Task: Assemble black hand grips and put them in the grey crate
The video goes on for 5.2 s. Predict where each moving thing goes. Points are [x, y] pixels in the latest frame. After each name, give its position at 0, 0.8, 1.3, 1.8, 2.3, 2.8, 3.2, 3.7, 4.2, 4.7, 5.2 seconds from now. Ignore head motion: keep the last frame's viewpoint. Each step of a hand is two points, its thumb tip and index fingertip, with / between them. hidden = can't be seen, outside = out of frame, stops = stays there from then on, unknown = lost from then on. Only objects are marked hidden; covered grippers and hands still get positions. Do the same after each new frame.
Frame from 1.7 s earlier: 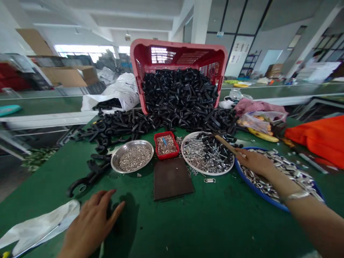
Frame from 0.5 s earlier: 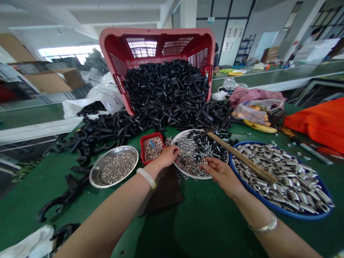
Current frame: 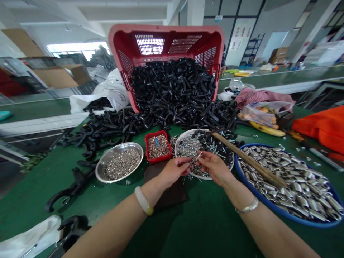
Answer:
black grip handle with adjuster slot: hidden hidden hidden hidden [175, 155] [170, 181] [163, 187] [162, 179] [163, 181] [167, 181] [165, 183]
small steel spring: [198, 157] [189, 164] [187, 155] [187, 157] [192, 146] [176, 157] [174, 164] hidden hidden hidden hidden
left hand: [191, 165]/[192, 160] [188, 163]/[186, 163] [177, 156]/[176, 156] [173, 132]/[169, 130] [175, 156]/[178, 151] [172, 165]/[180, 172] [167, 165]/[172, 179] [163, 160]/[166, 168] [164, 162]/[168, 170] [168, 161]/[173, 171] [170, 163]/[172, 167]
right hand: [198, 159]/[197, 153] [191, 157]/[193, 161] [184, 158]/[188, 154] [183, 158]/[187, 156] [189, 148]/[192, 143] [172, 160]/[175, 155] [176, 157]/[179, 161] [189, 162]/[185, 160] [189, 160]/[188, 161] [172, 169]/[168, 163] [177, 160]/[178, 160]

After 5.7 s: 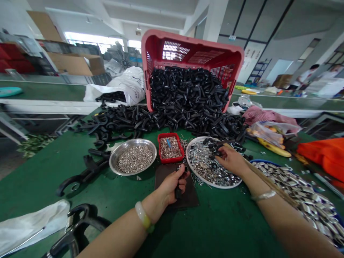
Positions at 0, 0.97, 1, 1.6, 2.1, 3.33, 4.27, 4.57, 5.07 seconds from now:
wooden-handled hammer: [255, 170] [255, 170] [255, 170] [255, 170] [255, 170] [255, 170] [249, 158] [238, 167] [229, 174]
black grip handle with adjuster slot: [179, 184] [170, 180] [171, 180] [176, 178] [173, 181] [171, 178] [171, 178] [172, 178] [173, 180]
small steel spring: hidden [175, 162] [175, 161] [173, 163] [169, 167] [185, 178] stops
adjusting screw with black knob: [219, 153] hidden hidden [183, 171] [180, 172] [176, 185] stops
left hand: [184, 164]/[185, 171] [166, 167]/[177, 175] [167, 168]/[177, 175] [181, 166]/[178, 171] [178, 166]/[175, 172] [174, 165]/[172, 159] [176, 168]/[176, 169] [176, 170]/[177, 170] [180, 172]/[181, 173]
right hand: [214, 157]/[214, 151] [182, 190]/[175, 177] [182, 189]/[176, 176] [185, 170]/[186, 175] [182, 171]/[183, 179] [201, 169]/[201, 166] [245, 162]/[249, 155] [234, 171]/[236, 163] [223, 177]/[225, 167]

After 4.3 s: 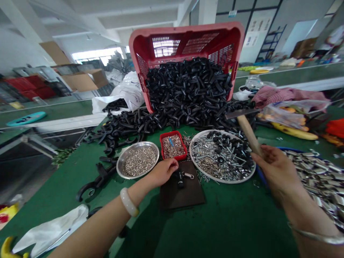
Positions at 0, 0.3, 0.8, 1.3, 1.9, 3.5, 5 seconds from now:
wooden-handled hammer: [257, 148] [244, 160] [234, 169] [228, 195] [233, 192] [251, 182] [251, 182]
black grip handle with adjuster slot: [179, 177] [178, 176] [179, 179] [177, 178] [178, 176] [174, 179] [180, 189]
black grip handle with curved hook: [93, 186] [93, 186] [93, 186] [93, 186] [93, 186] hidden [171, 187]
adjusting screw with black knob: [181, 183] [181, 183] [181, 183] [180, 183] [180, 183] [182, 193] hidden
left hand: [177, 167]/[178, 169] [178, 169]/[180, 169] [182, 171]/[184, 172] [183, 191]/[176, 173] [183, 191]/[173, 172] unknown
right hand: [253, 153]/[257, 145] [240, 165]/[243, 156] [228, 173]/[230, 162] [227, 192]/[217, 177] [229, 189]/[222, 171] [182, 172]/[181, 177] [180, 180]/[182, 182]

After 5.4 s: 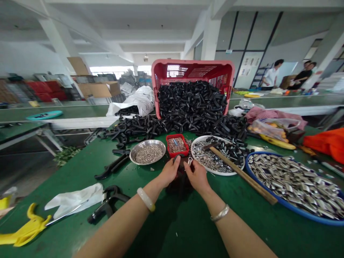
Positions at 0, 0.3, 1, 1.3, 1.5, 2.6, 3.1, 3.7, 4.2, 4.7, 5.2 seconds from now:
black grip handle with curved hook: [178, 171] [180, 173] [176, 169] [176, 169] [184, 162] [186, 164] [184, 164] [182, 163] [184, 164] [186, 163] [174, 163]
small steel spring: [190, 161] [190, 162] [185, 167] [184, 166] [185, 167] [188, 169] stops
left hand: [181, 155]/[183, 163] [181, 156]/[184, 164] [176, 159]/[179, 171] [180, 163]/[180, 169] [196, 181]/[182, 158] [187, 187]/[185, 159] [189, 156]/[189, 154] [177, 161]/[179, 163] [182, 162]/[179, 164] [184, 165]/[181, 167] [185, 185]/[181, 166]
right hand: [186, 163]/[186, 166] [185, 163]/[186, 166] [180, 168]/[181, 170] [179, 166]/[180, 172] [185, 160]/[183, 164] [205, 152]/[206, 154] [188, 151]/[189, 154] [194, 164]/[193, 165] [198, 170]/[192, 164] stops

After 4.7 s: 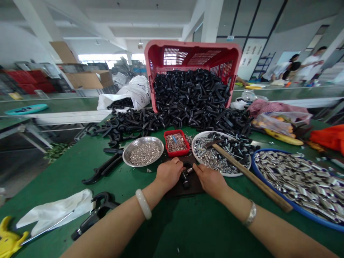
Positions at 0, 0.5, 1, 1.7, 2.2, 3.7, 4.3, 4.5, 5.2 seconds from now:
black grip handle with adjuster slot: [184, 180] [183, 181] [182, 173] [175, 168] [174, 172] [168, 170] stops
black grip handle with curved hook: [187, 165] [174, 165] [187, 177] [180, 178] [177, 180] stops
small steel spring: [190, 171] [189, 171] [191, 171] [185, 164] [184, 165] [182, 163] stops
left hand: [184, 168]/[181, 169] [186, 190]/[181, 168] [183, 176]/[180, 172] [178, 165]/[177, 163] [175, 165]/[172, 158] [148, 156]/[147, 157] [146, 153]/[148, 149] [147, 155]/[148, 154] [159, 155]/[159, 156]
right hand: [201, 174]/[193, 165] [203, 174]/[193, 166] [193, 174]/[191, 169] [187, 164]/[187, 165] [187, 169]/[188, 168] [187, 180]/[187, 180] [189, 159]/[187, 160] stops

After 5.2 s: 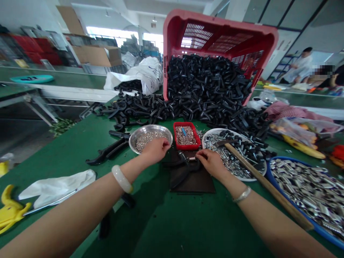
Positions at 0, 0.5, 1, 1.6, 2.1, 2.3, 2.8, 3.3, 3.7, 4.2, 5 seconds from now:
left hand: [169, 146]/[168, 147] [182, 157]/[180, 158] [181, 157]/[179, 157] [189, 157]/[187, 160] [181, 157]/[182, 156] [180, 156]/[182, 154] [181, 158]/[179, 157] stops
right hand: [198, 155]/[196, 156] [200, 156]/[198, 157] [200, 159]/[198, 160] [188, 157]/[187, 157] [187, 162]/[187, 162] [190, 161]/[189, 161] [190, 162]/[189, 163] [187, 160]/[188, 162] [189, 162]/[189, 163] [191, 155]/[188, 153] [192, 154]/[191, 154]

